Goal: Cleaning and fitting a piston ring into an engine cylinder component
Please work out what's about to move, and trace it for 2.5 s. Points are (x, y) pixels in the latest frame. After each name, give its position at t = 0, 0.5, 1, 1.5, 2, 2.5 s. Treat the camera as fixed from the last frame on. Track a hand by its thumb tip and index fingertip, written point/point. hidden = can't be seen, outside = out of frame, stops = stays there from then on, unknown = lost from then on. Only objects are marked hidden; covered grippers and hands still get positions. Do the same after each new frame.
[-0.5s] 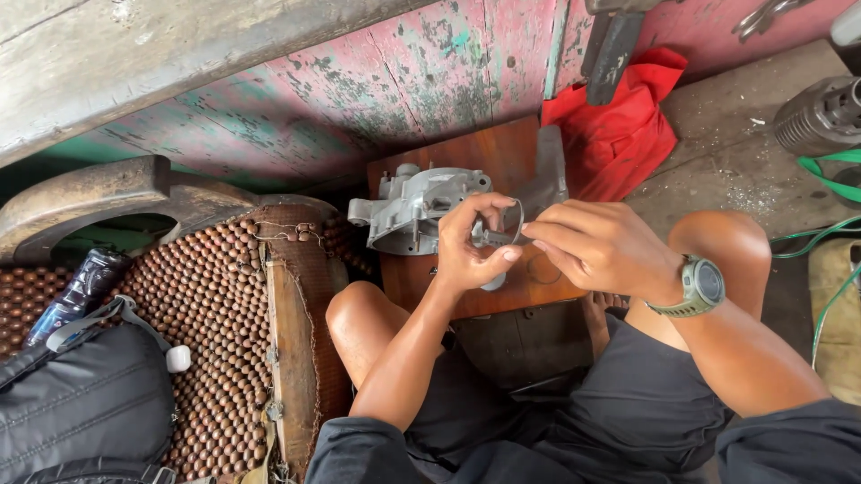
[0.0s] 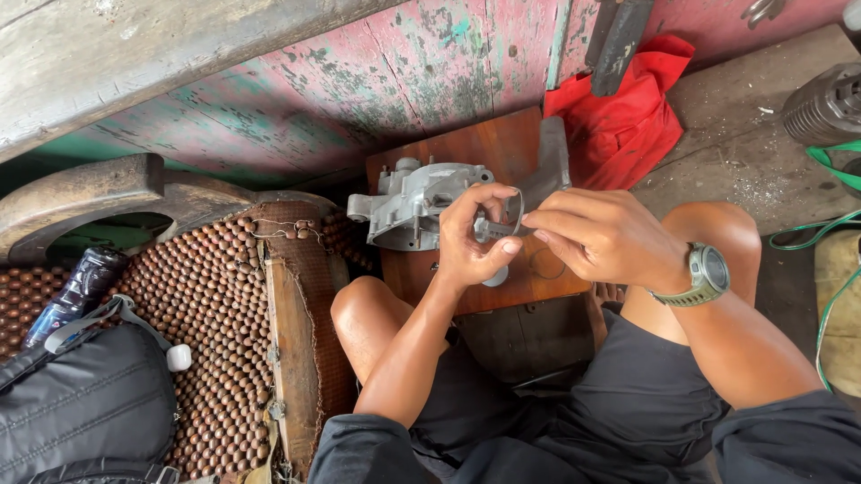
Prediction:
thin metal piston ring: (506, 212) (503, 212) (504, 213) (502, 208) (377, 151) (387, 153)
small gray piece of sandpaper: (499, 230) (497, 231) (498, 232) (495, 226) (541, 127) (490, 154)
left hand: (521, 240)/(511, 192) (518, 242)/(509, 193) (517, 245)/(510, 194) (513, 239)/(507, 189) (378, 165)/(372, 142) (388, 166)/(396, 162)
right hand: (538, 224)/(525, 231) (535, 224)/(519, 231) (539, 228)/(524, 230) (530, 220)/(518, 225) (536, 150)/(549, 165) (463, 201)/(497, 184)

